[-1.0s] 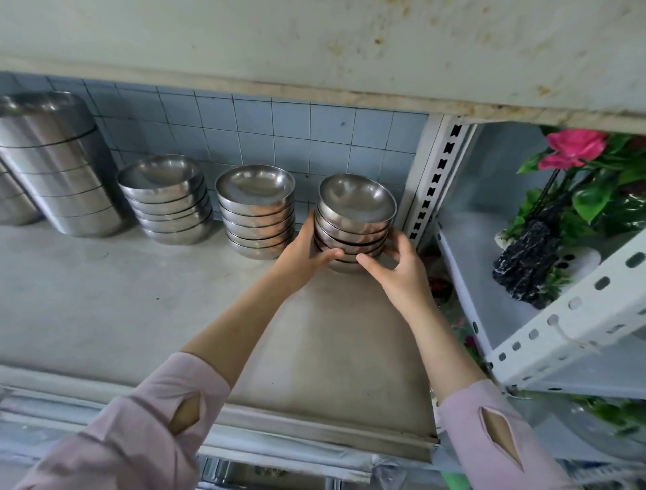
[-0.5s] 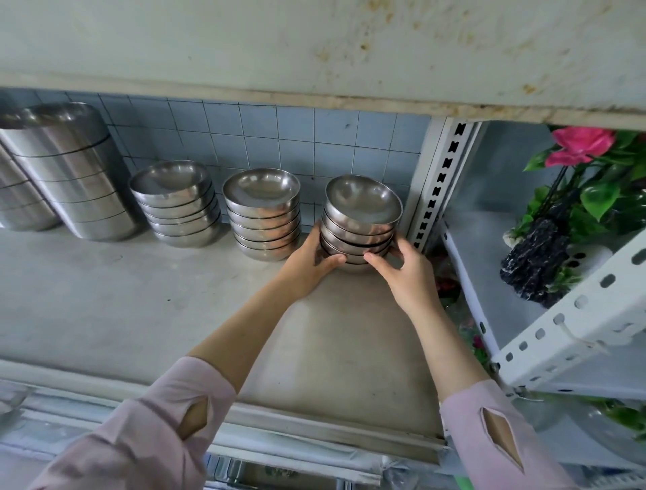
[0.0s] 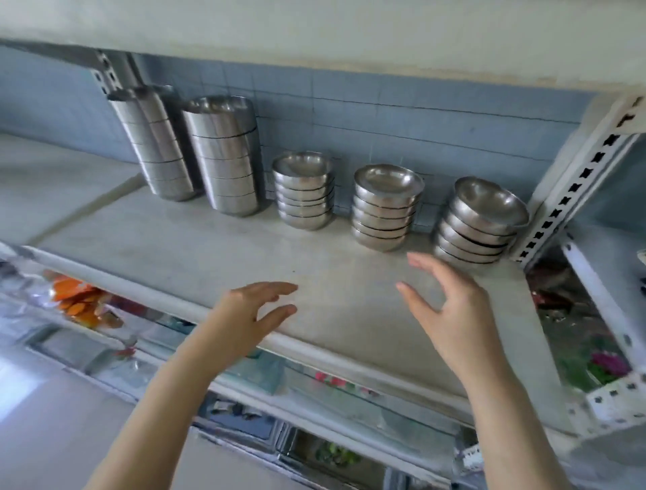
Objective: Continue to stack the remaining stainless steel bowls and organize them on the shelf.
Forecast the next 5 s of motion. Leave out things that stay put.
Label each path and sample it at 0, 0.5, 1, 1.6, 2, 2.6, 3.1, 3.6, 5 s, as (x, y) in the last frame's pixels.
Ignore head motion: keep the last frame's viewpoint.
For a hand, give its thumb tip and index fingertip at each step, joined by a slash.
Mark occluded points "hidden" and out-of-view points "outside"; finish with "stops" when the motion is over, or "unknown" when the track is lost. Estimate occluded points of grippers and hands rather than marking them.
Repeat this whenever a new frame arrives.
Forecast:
stack of four steel bowls: hidden outside outside outside outside outside outside (156, 262) (473, 281)
left hand: (293, 311)/(298, 290) outside outside outside outside outside outside (91, 271)/(166, 210) (451, 322)/(440, 273)
right hand: (400, 289)/(407, 260) (20, 291)/(41, 253) outside outside outside outside outside (100, 294)/(153, 251) (503, 307)/(533, 242)

